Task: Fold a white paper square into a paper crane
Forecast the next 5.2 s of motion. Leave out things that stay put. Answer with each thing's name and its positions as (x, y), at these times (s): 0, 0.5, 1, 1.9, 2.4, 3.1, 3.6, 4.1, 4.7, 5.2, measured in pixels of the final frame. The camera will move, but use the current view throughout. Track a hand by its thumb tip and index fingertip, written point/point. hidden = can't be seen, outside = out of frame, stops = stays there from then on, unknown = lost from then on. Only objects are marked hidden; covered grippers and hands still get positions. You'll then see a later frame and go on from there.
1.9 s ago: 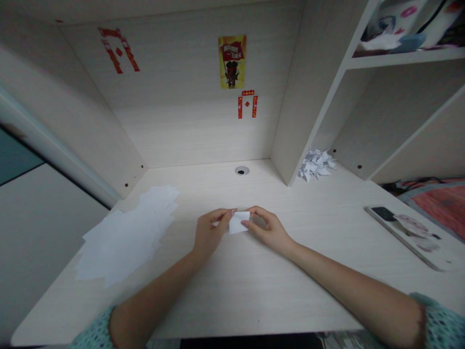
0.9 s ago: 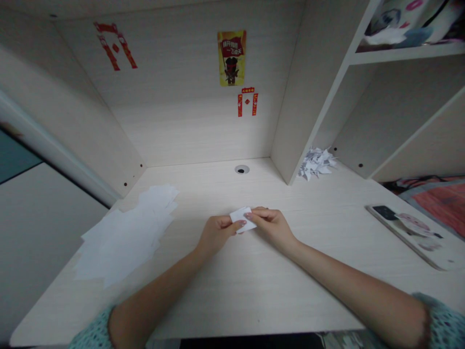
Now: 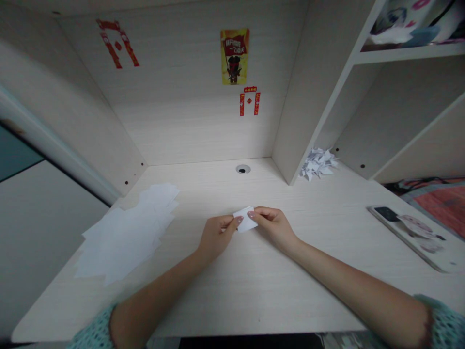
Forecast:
left hand: (242, 219)/(235, 236) (245, 222)/(241, 234) (247, 224)/(242, 237) (244, 224)/(231, 235) (245, 222)/(242, 229) (241, 218)/(241, 223) (243, 220)/(244, 224) (239, 216)/(239, 221) (243, 220)/(241, 220) (242, 220)/(234, 230)
right hand: (250, 215)/(246, 218) (249, 215)/(247, 219) (247, 218)/(252, 225) (248, 221)/(248, 222) (248, 219)/(251, 225) (252, 211)/(254, 218) (248, 220)/(246, 221) (254, 212)/(253, 222) (251, 215)/(248, 220) (249, 219)/(247, 226)

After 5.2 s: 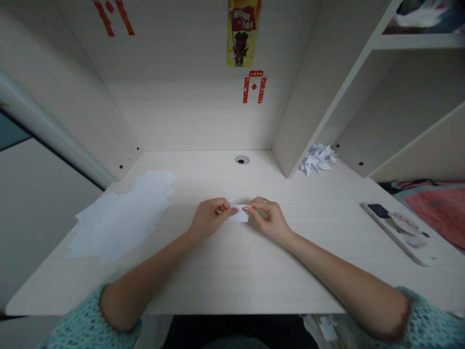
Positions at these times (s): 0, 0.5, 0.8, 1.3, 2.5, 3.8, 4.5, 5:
small folded white paper square: (239, 213) (240, 214) (239, 202) (241, 199) (247, 209) (234, 205) (240, 202) (239, 201)
left hand: (238, 209)/(229, 219) (235, 210)/(230, 215) (231, 199)/(228, 205) (241, 214)/(238, 220) (242, 223)/(238, 228) (227, 196)/(226, 202) (237, 207)/(231, 188) (236, 208)/(236, 194)
right hand: (245, 209)/(242, 215) (245, 209)/(242, 214) (241, 213)/(241, 215) (242, 209)/(240, 211) (243, 214)/(243, 212) (241, 214)/(244, 217) (246, 206)/(243, 202) (245, 211)/(242, 198)

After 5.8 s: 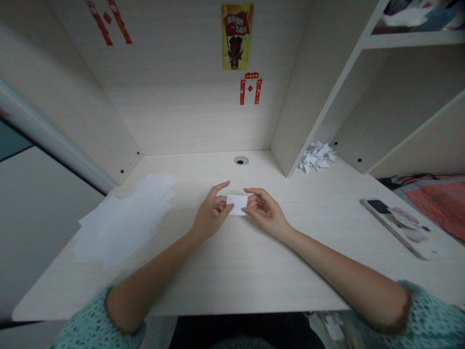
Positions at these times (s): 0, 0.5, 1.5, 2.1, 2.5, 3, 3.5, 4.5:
left hand: (233, 205)/(229, 184) (237, 206)/(232, 187) (238, 212)/(238, 198) (243, 215)/(242, 204) (236, 204)/(230, 189) (236, 206)/(240, 206) (231, 199)/(236, 199) (236, 206)/(238, 200)
right hand: (245, 211)/(245, 192) (245, 213)/(238, 199) (244, 212)/(244, 209) (245, 207)/(246, 202) (246, 207)/(241, 204) (250, 206)/(242, 202) stops

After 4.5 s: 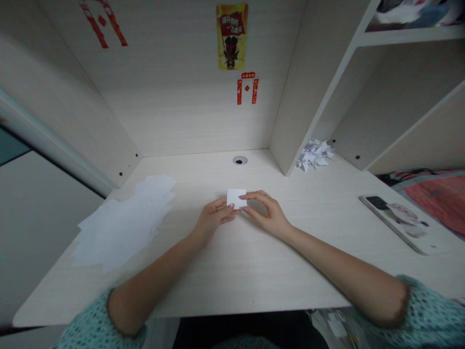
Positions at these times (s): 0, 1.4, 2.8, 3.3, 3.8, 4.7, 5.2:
right hand: (245, 209)/(241, 199) (246, 204)/(245, 208) (245, 203)/(244, 202) (245, 206)/(244, 205) (245, 205)/(245, 203) (245, 205)/(256, 207) (246, 204)/(260, 207)

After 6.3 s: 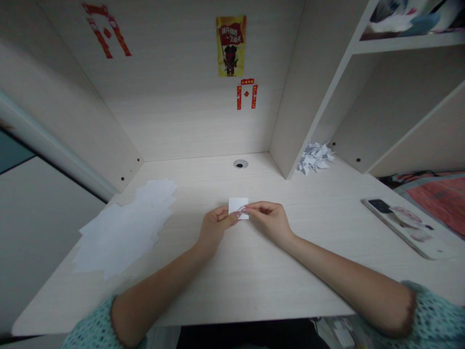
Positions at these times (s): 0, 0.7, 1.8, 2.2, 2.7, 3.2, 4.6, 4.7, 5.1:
left hand: (241, 214)/(241, 207) (240, 212)/(240, 208) (233, 205)/(240, 210) (237, 207)/(241, 213) (236, 207)/(240, 212) (236, 209)/(240, 214) (239, 211)/(232, 209) stops
right hand: (245, 211)/(244, 209) (245, 211)/(247, 208) (250, 205)/(267, 208) (250, 204)/(257, 205) (247, 206)/(248, 205) stops

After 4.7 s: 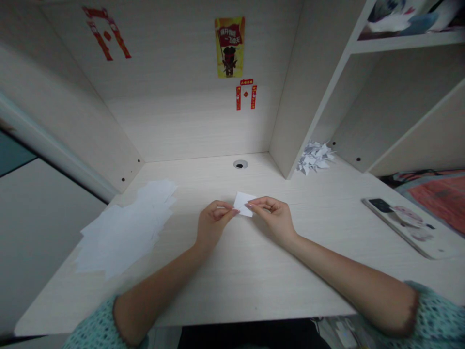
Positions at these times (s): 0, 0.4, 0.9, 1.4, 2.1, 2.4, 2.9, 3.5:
left hand: (238, 211)/(232, 210) (239, 211)/(231, 210) (242, 215)/(242, 210) (239, 212)/(241, 207) (238, 210)/(240, 206) (236, 207)/(240, 212) (243, 217)/(244, 222) (240, 213)/(243, 217)
right hand: (249, 206)/(249, 205) (249, 206)/(249, 205) (245, 210)/(246, 211) (244, 211)/(247, 208) (246, 209)/(257, 206) (248, 206)/(257, 204) (244, 214)/(248, 198) (251, 205)/(251, 196)

